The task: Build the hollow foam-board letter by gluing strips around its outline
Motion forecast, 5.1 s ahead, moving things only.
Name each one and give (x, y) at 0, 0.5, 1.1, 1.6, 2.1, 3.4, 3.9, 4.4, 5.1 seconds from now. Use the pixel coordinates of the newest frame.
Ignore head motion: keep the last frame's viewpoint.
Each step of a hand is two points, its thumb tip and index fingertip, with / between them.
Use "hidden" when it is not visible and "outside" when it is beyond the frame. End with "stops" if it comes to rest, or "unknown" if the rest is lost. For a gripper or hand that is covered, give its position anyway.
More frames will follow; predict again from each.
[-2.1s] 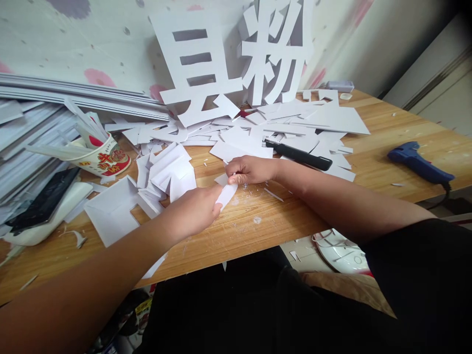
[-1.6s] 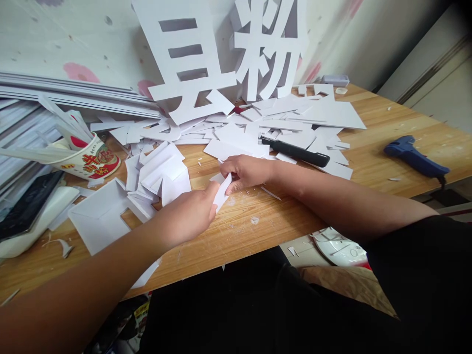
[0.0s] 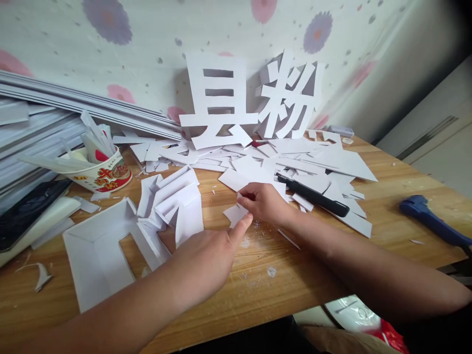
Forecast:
curved white foam strip: (237, 226) (234, 223) (239, 229) (236, 234) (220, 261) (207, 266) (211, 266) (216, 262) (219, 251)
left hand: (225, 253)/(247, 218) (225, 250)/(248, 218) (229, 245)/(248, 217) (229, 246)/(241, 219) (242, 238)/(237, 234) (174, 213)/(181, 208) (156, 202)/(177, 201) (198, 269)/(212, 262) (218, 261)/(208, 263)
right hand: (239, 199)/(241, 205) (239, 199)/(237, 206) (230, 199)/(235, 201) (231, 200)/(232, 200) (234, 201)/(232, 199) (235, 201)/(233, 202) (232, 200)/(237, 201) (231, 200)/(236, 198) (234, 201)/(231, 199)

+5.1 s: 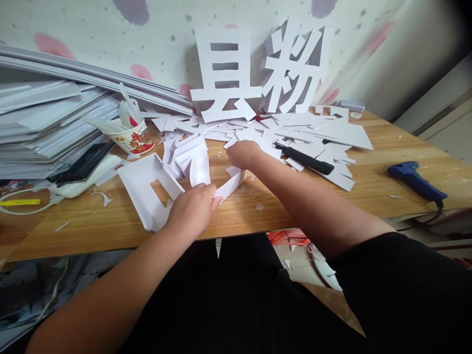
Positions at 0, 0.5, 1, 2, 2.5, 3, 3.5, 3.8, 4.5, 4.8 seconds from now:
curved white foam strip: (221, 195) (221, 193) (221, 194) (207, 206) (207, 206) (208, 206) (206, 206) (198, 210) stops
left hand: (218, 196)/(212, 199) (217, 195)/(210, 200) (216, 196)/(210, 201) (198, 208)/(190, 219) (199, 209)/(190, 219) (198, 210)/(191, 218) (196, 208)/(190, 218) (179, 203)/(182, 202) (194, 215)/(185, 221) (194, 214)/(183, 223)
right hand: (234, 160)/(233, 161) (231, 160)/(231, 158) (226, 158)/(232, 155) (221, 202)/(238, 193) (222, 204)/(237, 194) (224, 204)/(237, 189) (226, 202)/(237, 189) stops

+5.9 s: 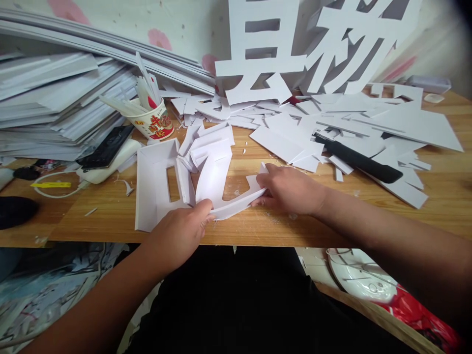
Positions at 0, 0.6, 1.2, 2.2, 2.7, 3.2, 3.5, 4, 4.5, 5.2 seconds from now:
left hand: (207, 217)/(203, 225) (209, 212)/(204, 220) (222, 216)/(223, 211) (182, 165)/(210, 167) (186, 165)/(202, 172) (175, 164)/(190, 170) (186, 179)/(193, 188) (202, 179)/(214, 186) (207, 176)/(216, 181) (208, 182)/(218, 188)
right hand: (253, 203)/(265, 192) (254, 203)/(265, 191) (253, 203)/(265, 191) (259, 203)/(267, 196) (267, 201)/(269, 196) (265, 201)/(270, 195) (263, 203)/(268, 194) (258, 204)/(266, 194) stops

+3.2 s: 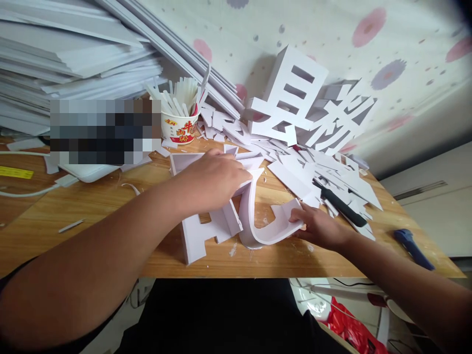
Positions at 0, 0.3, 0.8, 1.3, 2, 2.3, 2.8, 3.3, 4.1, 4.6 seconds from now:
unfinished hollow foam-board letter: (225, 210) (225, 210) (225, 210) (225, 210) (225, 210) (225, 210) (225, 210) (225, 210) (225, 210) (229, 188)
left hand: (234, 184)/(241, 191) (241, 202)/(243, 211) (250, 203)/(251, 210) (253, 200)/(252, 205) (255, 207)/(256, 213) (257, 210)/(257, 214) (288, 228)/(258, 218) (290, 249)/(254, 225) stops

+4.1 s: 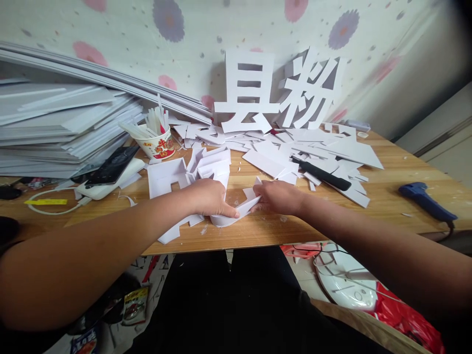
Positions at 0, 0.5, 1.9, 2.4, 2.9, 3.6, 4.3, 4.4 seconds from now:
curved white foam strip: (223, 220) (224, 220) (224, 206) (220, 208) (226, 206) stops
unfinished hollow foam-board letter: (194, 187) (193, 183) (198, 171) (198, 170) (196, 168) stops
left hand: (241, 217)/(219, 209) (240, 218)/(218, 208) (217, 209)/(211, 195) (218, 208)/(209, 195) stops
right hand: (251, 210)/(259, 199) (245, 207)/(257, 196) (238, 203)/(248, 197) (239, 202)/(249, 195) (260, 179)/(256, 181) (261, 174)/(260, 177) (259, 176)/(258, 179) (258, 177)/(258, 180)

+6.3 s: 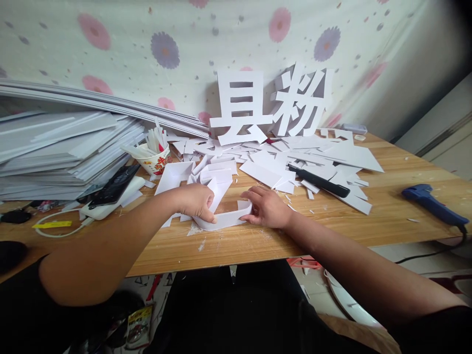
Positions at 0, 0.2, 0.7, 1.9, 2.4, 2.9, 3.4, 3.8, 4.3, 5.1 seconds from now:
curved white foam strip: (221, 221) (221, 220) (221, 222) (222, 222) (223, 222) (223, 222) (225, 222) (223, 222) (220, 222) (202, 225)
unfinished hollow foam-board letter: (194, 181) (193, 181) (190, 183) (190, 184) (191, 183) (190, 185) (191, 190) stops
left hand: (214, 222)/(206, 211) (215, 223)/(206, 211) (215, 223)/(206, 213) (217, 222)/(208, 211) (216, 221)/(208, 212) (217, 224)/(208, 212) (216, 220)/(212, 207) (213, 218)/(206, 204) (211, 216)/(204, 225) (186, 218)/(184, 212)
right hand: (239, 220)/(241, 200) (239, 220)/(240, 199) (244, 201)/(243, 175) (219, 198)/(208, 186) (218, 202)/(208, 185) (221, 202)/(207, 185) (220, 203)/(207, 186) (225, 197)/(208, 186) (211, 207)/(201, 190) (205, 233)/(196, 198)

